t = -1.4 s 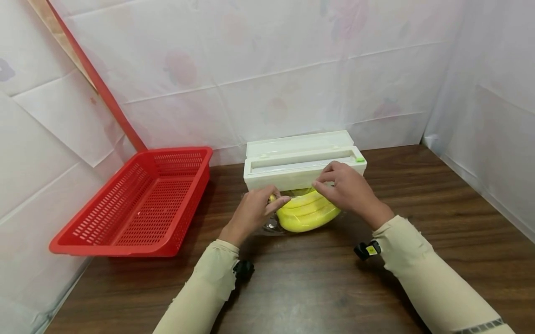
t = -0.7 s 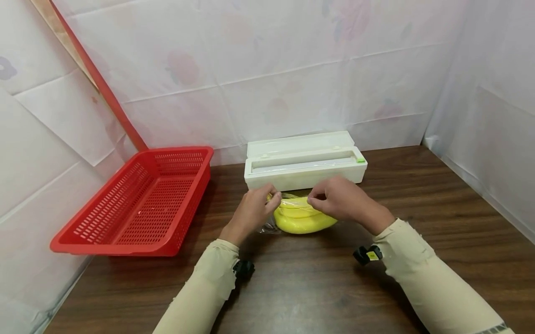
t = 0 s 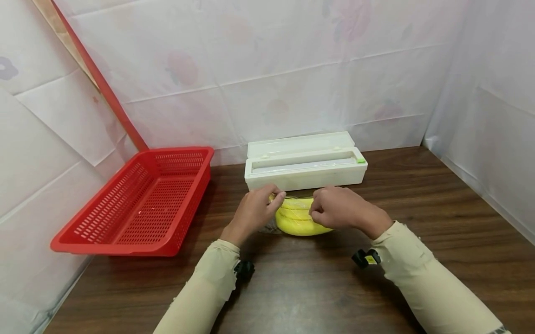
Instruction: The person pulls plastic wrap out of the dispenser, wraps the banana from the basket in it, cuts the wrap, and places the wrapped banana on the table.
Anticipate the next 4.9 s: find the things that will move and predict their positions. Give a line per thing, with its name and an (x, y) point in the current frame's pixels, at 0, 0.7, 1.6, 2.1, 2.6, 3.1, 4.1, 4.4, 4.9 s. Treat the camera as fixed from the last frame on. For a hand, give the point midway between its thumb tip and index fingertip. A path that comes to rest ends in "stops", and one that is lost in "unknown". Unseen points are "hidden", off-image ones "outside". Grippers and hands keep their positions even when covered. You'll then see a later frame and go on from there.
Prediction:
yellow banana bunch: (303, 216) (309, 217) (325, 222) (327, 222) (325, 219) (323, 219) stops
clear plastic wrap sheet: (293, 212) (294, 213) (310, 216) (308, 216) (306, 215) (303, 216) (298, 217) (295, 218) (293, 218)
left hand: (276, 198) (279, 199) (294, 208) (294, 207) (292, 205) (288, 205) (287, 205) (286, 206) (285, 197)
right hand: (312, 219) (312, 218) (305, 206) (310, 195) (308, 194) (307, 201) (298, 220) (299, 225) (300, 218)

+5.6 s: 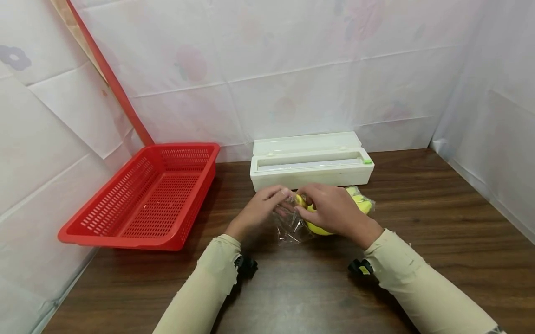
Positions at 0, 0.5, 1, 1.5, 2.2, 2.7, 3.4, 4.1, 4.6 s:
yellow banana bunch: (332, 211) (335, 209) (335, 207) (335, 204) (332, 202) (333, 203) (329, 204) (320, 208) (318, 206)
clear plastic wrap sheet: (294, 219) (294, 220) (292, 219) (294, 221) (296, 219) (295, 219) (307, 206) (306, 203) (299, 204)
left hand: (285, 195) (276, 200) (274, 198) (282, 195) (283, 192) (288, 192) (289, 196) (281, 194) (281, 192)
right hand: (291, 203) (294, 203) (293, 205) (293, 208) (290, 210) (290, 207) (286, 199) (306, 185) (293, 200)

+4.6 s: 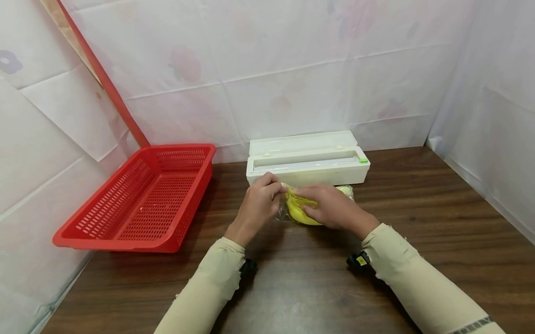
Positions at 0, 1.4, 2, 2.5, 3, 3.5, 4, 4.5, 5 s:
yellow banana bunch: (314, 206) (304, 205) (302, 203) (300, 204) (300, 205) (300, 204) (303, 204) (310, 206) (313, 208)
left hand: (277, 192) (263, 186) (259, 182) (259, 181) (259, 182) (262, 183) (265, 183) (259, 183) (258, 206)
right hand: (290, 200) (299, 209) (296, 211) (294, 212) (294, 212) (299, 207) (314, 192) (321, 195) (325, 197)

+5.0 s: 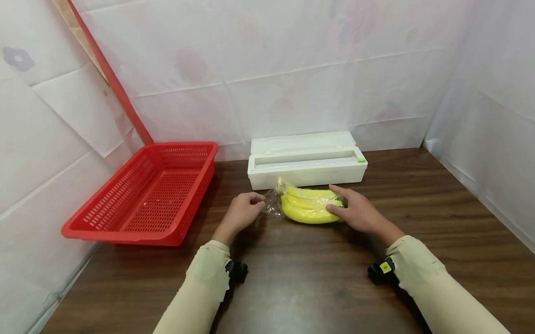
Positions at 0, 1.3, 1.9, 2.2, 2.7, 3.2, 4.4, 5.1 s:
left hand: (258, 203) (275, 201) (280, 204) (278, 204) (277, 205) (268, 197) (273, 200) (278, 199)
right hand: (322, 196) (318, 204) (316, 204) (315, 205) (314, 205) (310, 209) (317, 201) (325, 198)

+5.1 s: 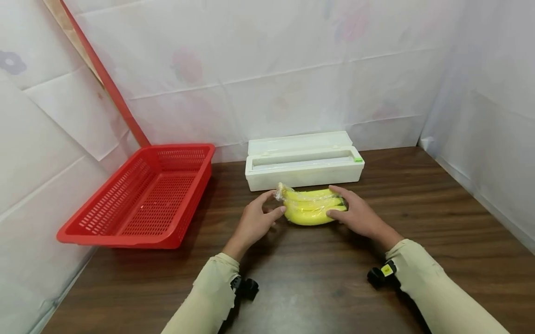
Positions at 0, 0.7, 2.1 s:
left hand: (276, 200) (277, 200) (284, 219)

